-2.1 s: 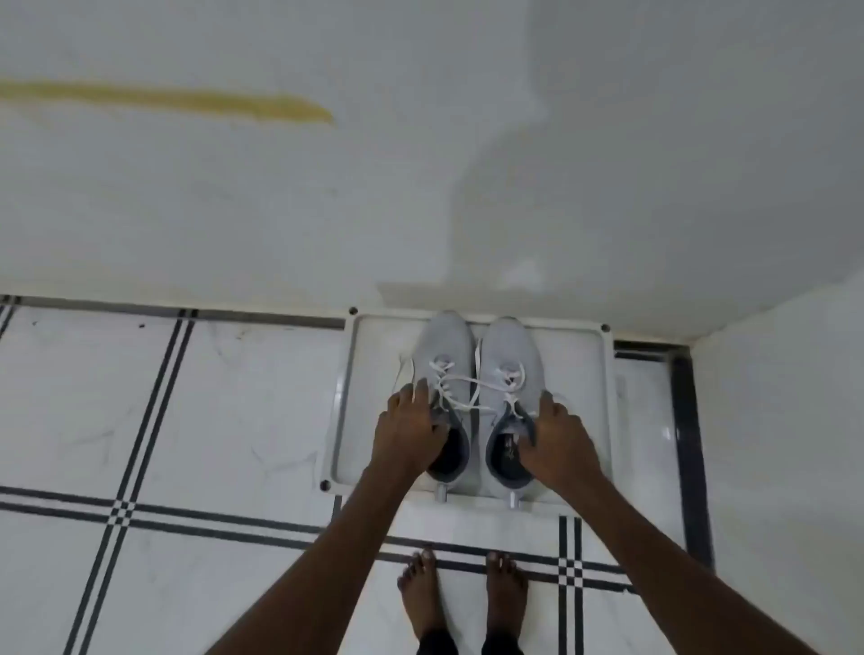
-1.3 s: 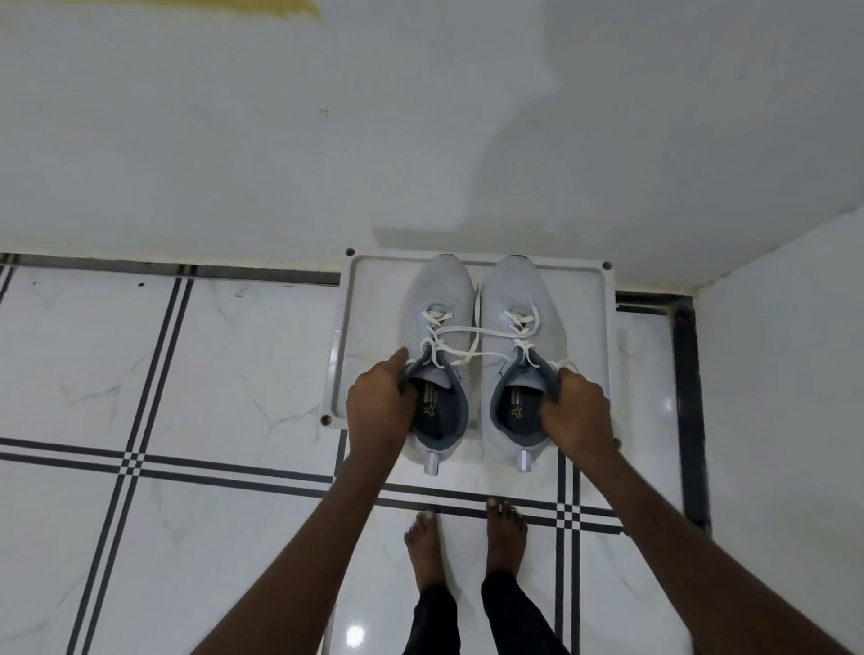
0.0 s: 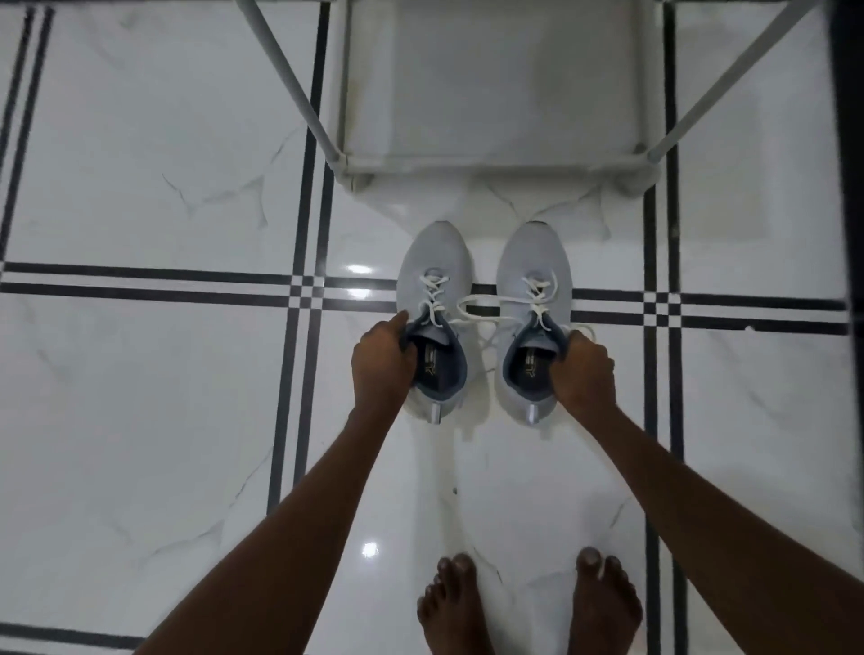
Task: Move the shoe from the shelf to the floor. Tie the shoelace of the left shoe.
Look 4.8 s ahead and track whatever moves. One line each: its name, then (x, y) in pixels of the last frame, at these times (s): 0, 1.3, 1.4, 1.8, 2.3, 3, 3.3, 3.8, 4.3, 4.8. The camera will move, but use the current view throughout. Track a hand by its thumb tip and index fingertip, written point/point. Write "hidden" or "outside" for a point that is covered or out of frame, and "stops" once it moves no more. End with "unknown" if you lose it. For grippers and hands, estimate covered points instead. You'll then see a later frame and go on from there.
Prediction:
grey sneaker with white laces: (436, 319) (389, 308) (390, 307) (382, 300) (383, 304) (379, 324) stops
grey sneaker with white laces: (533, 321) (508, 315) stops
left hand: (405, 340)/(404, 310) (312, 304)/(320, 318) (305, 303)/(312, 309) (368, 314)/(358, 308) (372, 299)/(367, 301) (328, 305)/(326, 299) (331, 299)/(334, 296) (379, 287)/(387, 286) (362, 268)/(366, 289) (360, 278)/(367, 271)
right hand: (567, 359)/(566, 355) (397, 319)/(404, 312) (396, 321)/(402, 312) (385, 313)/(387, 302) (406, 308)/(413, 320) (423, 324)/(430, 331) (397, 294)/(387, 299) (377, 239)/(361, 238) (391, 250)/(388, 259) (371, 284)/(359, 292)

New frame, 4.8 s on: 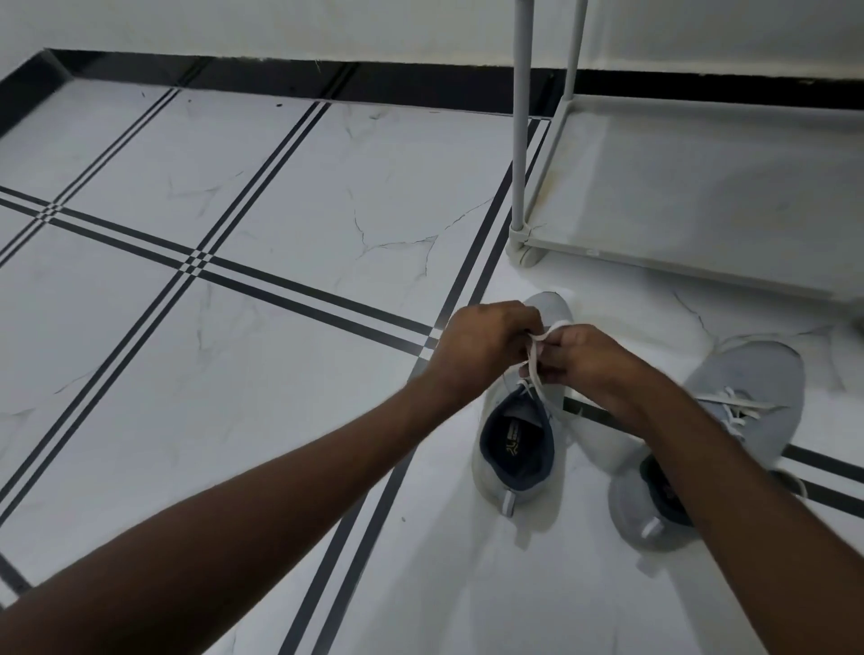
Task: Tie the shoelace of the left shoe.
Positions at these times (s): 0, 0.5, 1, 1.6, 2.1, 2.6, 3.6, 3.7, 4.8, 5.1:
left hand: (528, 336)/(536, 331) (457, 366)/(443, 359) (505, 383)/(505, 382) (464, 408)/(462, 414) (491, 353)/(496, 354) (510, 374)/(529, 358) (527, 377)/(521, 373) (521, 373)/(515, 372) (452, 421)/(456, 437) (472, 381)/(457, 375)
right hand: (532, 349)/(517, 353) (626, 346)/(624, 362) (558, 384)/(556, 390) (585, 406)/(596, 430) (569, 376)/(556, 384) (544, 375)/(525, 354) (544, 371)/(537, 373) (541, 378)/(522, 377) (592, 401)/(580, 407) (579, 395)/(568, 372)

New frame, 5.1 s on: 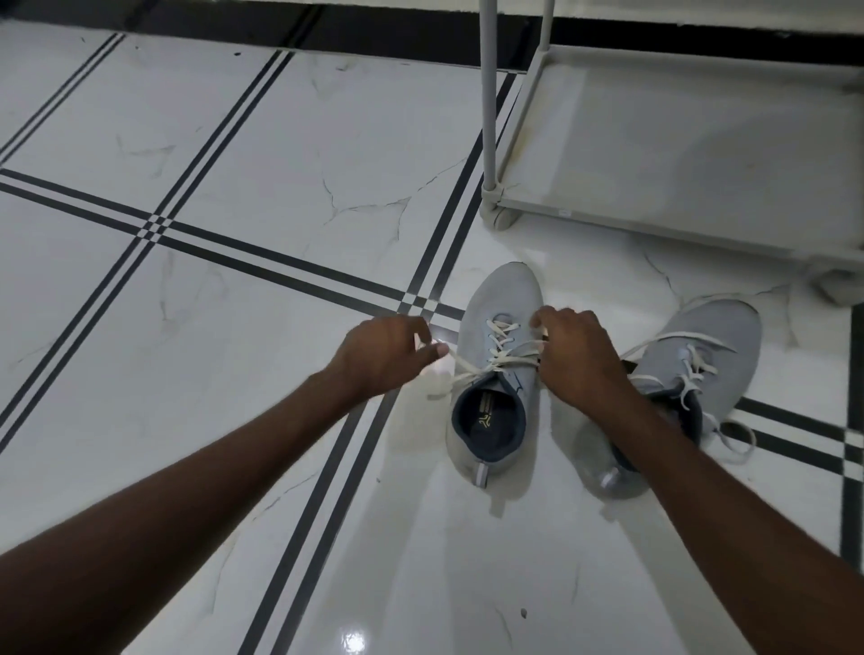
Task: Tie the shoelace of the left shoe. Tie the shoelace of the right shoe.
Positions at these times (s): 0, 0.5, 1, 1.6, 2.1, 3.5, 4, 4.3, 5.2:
grey sneaker with white laces: (495, 369) (495, 372) (492, 378) (508, 383) stops
grey sneaker with white laces: (682, 390) (682, 390) (682, 390) (682, 390) (687, 405) (721, 401) (708, 400) (698, 401) (697, 395)
left hand: (441, 343)/(428, 338) (473, 378)/(463, 371) (464, 381)/(452, 379) (465, 351)/(452, 348) (642, 422)/(641, 370) (685, 317)/(704, 310) (739, 368)/(719, 386) (729, 366)/(687, 378) (706, 333)/(692, 332)
right hand: (547, 355)/(538, 333) (511, 365)/(504, 356) (512, 370)/(515, 371) (567, 366)/(578, 341) (682, 421)/(710, 400) (784, 342)/(806, 361) (763, 304)/(773, 305) (747, 320)/(770, 329) (710, 345)/(693, 338)

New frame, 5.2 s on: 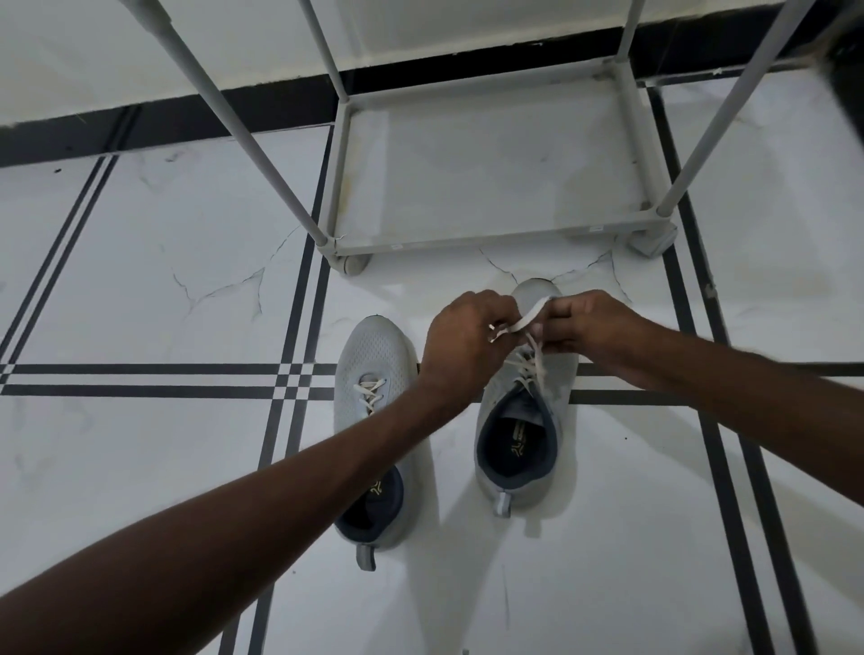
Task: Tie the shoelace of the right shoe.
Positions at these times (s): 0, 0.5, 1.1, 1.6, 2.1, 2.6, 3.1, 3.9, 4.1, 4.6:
left hand: (522, 330)/(511, 332) (430, 349)/(421, 334) (497, 369)/(499, 372) (448, 402)/(445, 414) (459, 374)/(457, 393) (514, 339)/(518, 345) (500, 360)/(504, 349) (523, 359)/(525, 366) (518, 351)/(526, 363) (511, 360)/(509, 356)
right hand: (533, 338)/(521, 334) (582, 348)/(604, 358) (552, 362)/(559, 377) (587, 404)/(608, 427) (591, 368)/(589, 392) (541, 371)/(528, 365) (524, 373)/(506, 348) (523, 372)/(509, 345) (532, 375)/(528, 353) (537, 367)/(518, 364)

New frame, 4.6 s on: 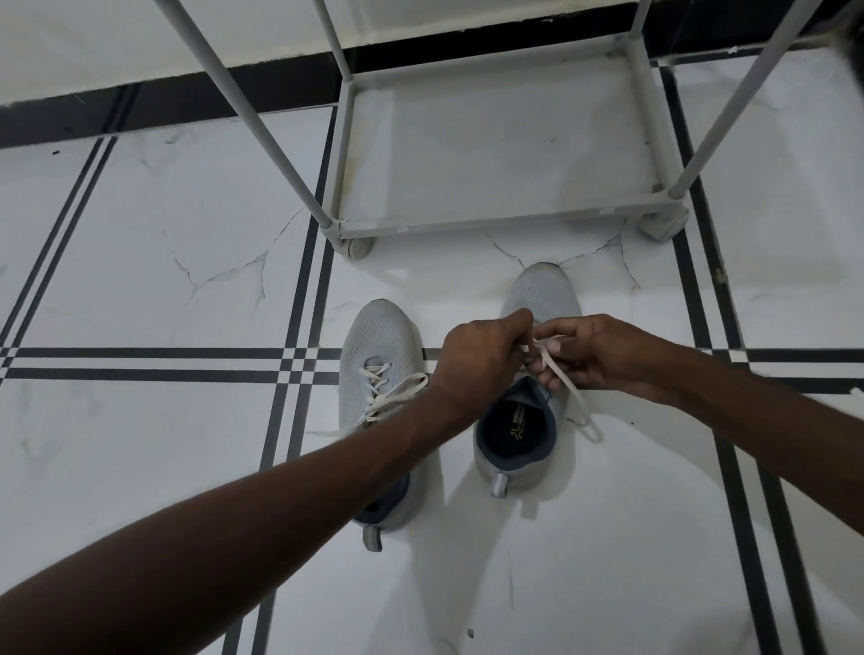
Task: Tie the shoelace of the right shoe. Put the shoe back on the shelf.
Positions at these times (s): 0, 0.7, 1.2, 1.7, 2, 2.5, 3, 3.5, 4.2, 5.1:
grey sneaker with white laces: (381, 406) (381, 406) (381, 406) (381, 406) (381, 406) (381, 406) (381, 406) (381, 406) (372, 418) (40, 8)
grey sneaker with white laces: (525, 375) (525, 376) (524, 382) (524, 383) (525, 384) (522, 384) (525, 389) (525, 392) (529, 397) (534, 247)
left hand: (520, 344)/(517, 341) (469, 370)/(483, 360) (465, 400)/(470, 405) (455, 400)/(459, 410) (510, 403)/(500, 368) (481, 394)/(481, 380) (498, 390)/(485, 389) (486, 395)/(480, 394) (395, 458)/(358, 417) (299, 385)/(316, 285)
right hand: (546, 351)/(526, 349) (567, 358)/(572, 365) (565, 366)/(580, 383) (576, 365)/(585, 381) (536, 363)/(543, 381) (557, 346)/(534, 312) (540, 388)/(543, 390) (537, 397)/(552, 395) (536, 463)/(563, 404) (612, 336)/(601, 295)

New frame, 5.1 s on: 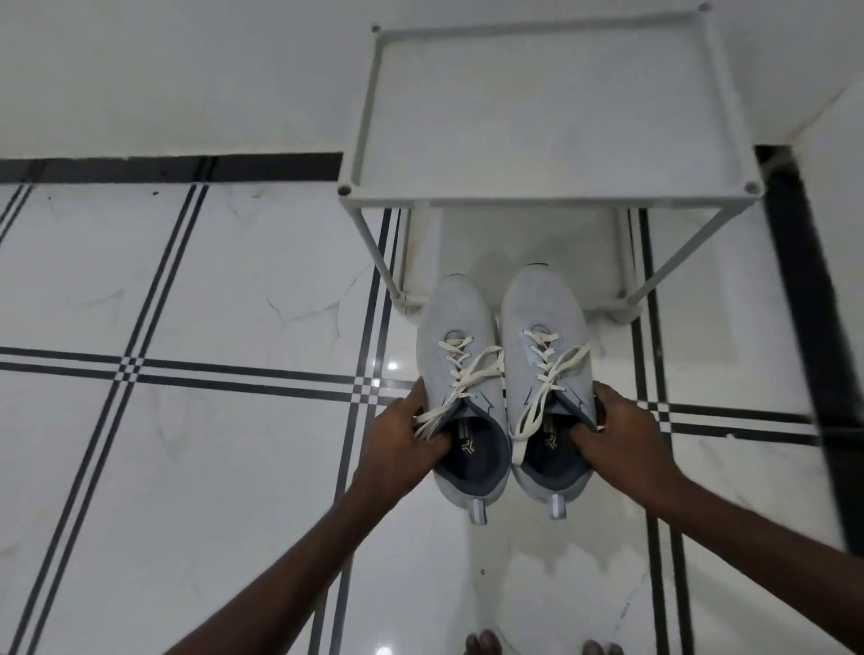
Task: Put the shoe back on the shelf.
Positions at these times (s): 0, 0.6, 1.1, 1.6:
grey sneaker with white laces: (463, 392) outside outside (502, 60)
grey sneaker with white laces: (547, 384) outside outside (587, 59)
left hand: (444, 439)/(451, 394) outside outside (472, 92)/(459, 66)
right hand: (576, 429)/(573, 411) outside outside (624, 97)/(630, 89)

